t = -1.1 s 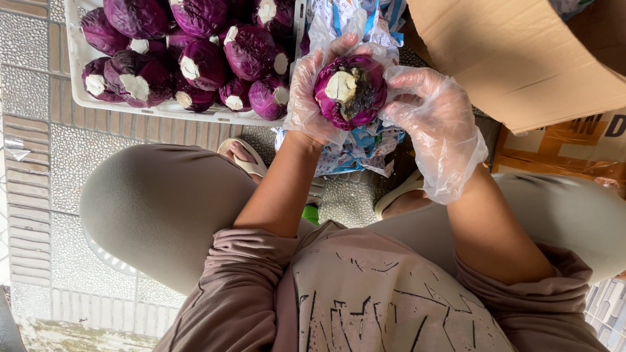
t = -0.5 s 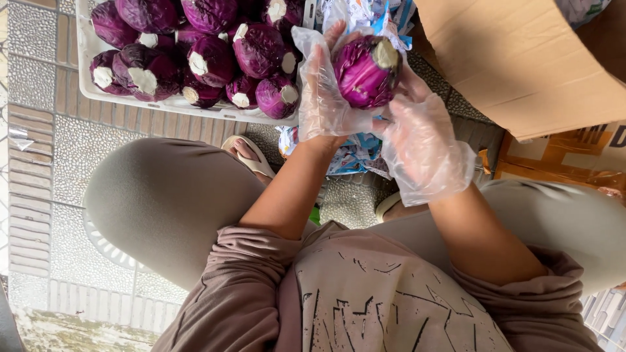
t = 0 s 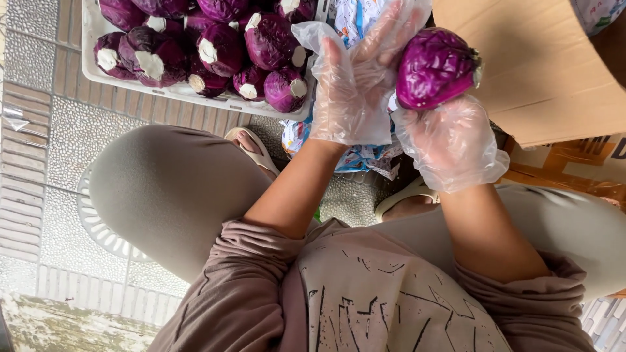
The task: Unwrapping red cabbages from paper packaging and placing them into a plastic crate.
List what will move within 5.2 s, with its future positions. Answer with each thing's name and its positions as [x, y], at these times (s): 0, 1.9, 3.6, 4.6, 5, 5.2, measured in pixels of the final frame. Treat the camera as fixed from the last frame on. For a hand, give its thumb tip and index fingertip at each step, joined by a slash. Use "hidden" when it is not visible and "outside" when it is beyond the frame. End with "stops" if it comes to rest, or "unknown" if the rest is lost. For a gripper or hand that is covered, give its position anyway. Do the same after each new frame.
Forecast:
red cabbage with a dark rotten patch: [436, 68] [376, 80] [361, 82] [349, 76] [345, 75] [343, 75]
black utility knife: hidden hidden [577, 79] [471, 52] [454, 55] [447, 48]
left hand: [324, 38]/[399, 4] [347, 47]/[395, 36] [332, 60]/[379, 47] [320, 56]/[362, 39] [317, 56]/[359, 38] [316, 57]/[355, 40]
right hand: [434, 82]/[415, 55] [530, 70]/[537, 39] outside/[615, 47] [474, 46]/[461, 36] [441, 96]/[436, 42] [449, 88]/[433, 57]

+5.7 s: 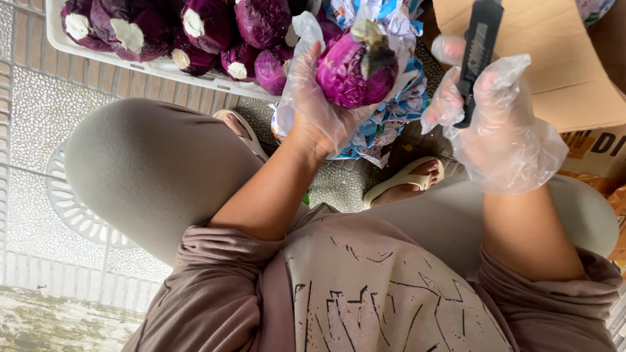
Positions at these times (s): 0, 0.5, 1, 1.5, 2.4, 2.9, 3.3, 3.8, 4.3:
red cabbage with a dark rotten patch: [356, 66] [361, 72] [361, 76] [357, 77] [349, 75] [340, 73] [349, 77] stops
black utility knife: [477, 57] [434, 88] [413, 111] [411, 113] [399, 103] [393, 101] [402, 105] [413, 111] [412, 106]
left hand: [317, 42]/[359, 38] [330, 44]/[373, 44] [334, 47]/[372, 49] [328, 47]/[358, 49] [314, 55]/[337, 45] [301, 56]/[324, 42] [313, 51]/[337, 43] [320, 51]/[341, 48] [322, 45]/[354, 43]
right hand: [519, 61]/[442, 32] [429, 80]/[421, 91] [414, 120]/[414, 71] [412, 123]/[412, 75] [397, 115]/[402, 61] [388, 113]/[396, 61] [393, 115]/[405, 60] [406, 120]/[406, 74] [407, 112]/[404, 71]

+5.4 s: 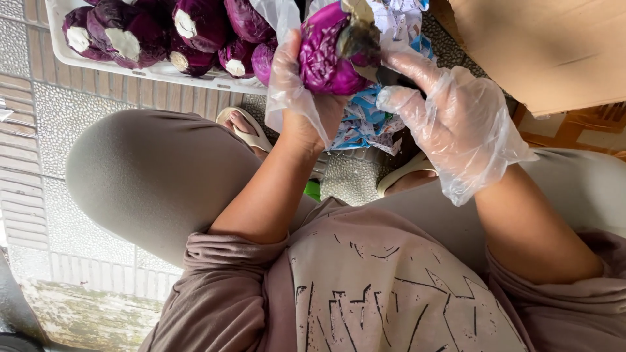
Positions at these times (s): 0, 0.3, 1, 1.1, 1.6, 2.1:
red cabbage with a dark rotten patch: [338, 49] [330, 53] [341, 63] [343, 64] [356, 83] [353, 76]
black utility knife: [397, 79] [400, 83] [403, 84] [406, 82] [430, 78] [441, 88]
left hand: [295, 37]/[327, 19] [282, 45]/[320, 22] [302, 39]/[347, 17] [300, 37]/[349, 22] [316, 44]/[378, 31] [321, 39]/[377, 40]
right hand: [390, 91]/[392, 57] [392, 92]/[395, 51] [395, 98]/[394, 43] [394, 94]/[396, 43] [417, 88]/[419, 37] [442, 99]/[440, 35]

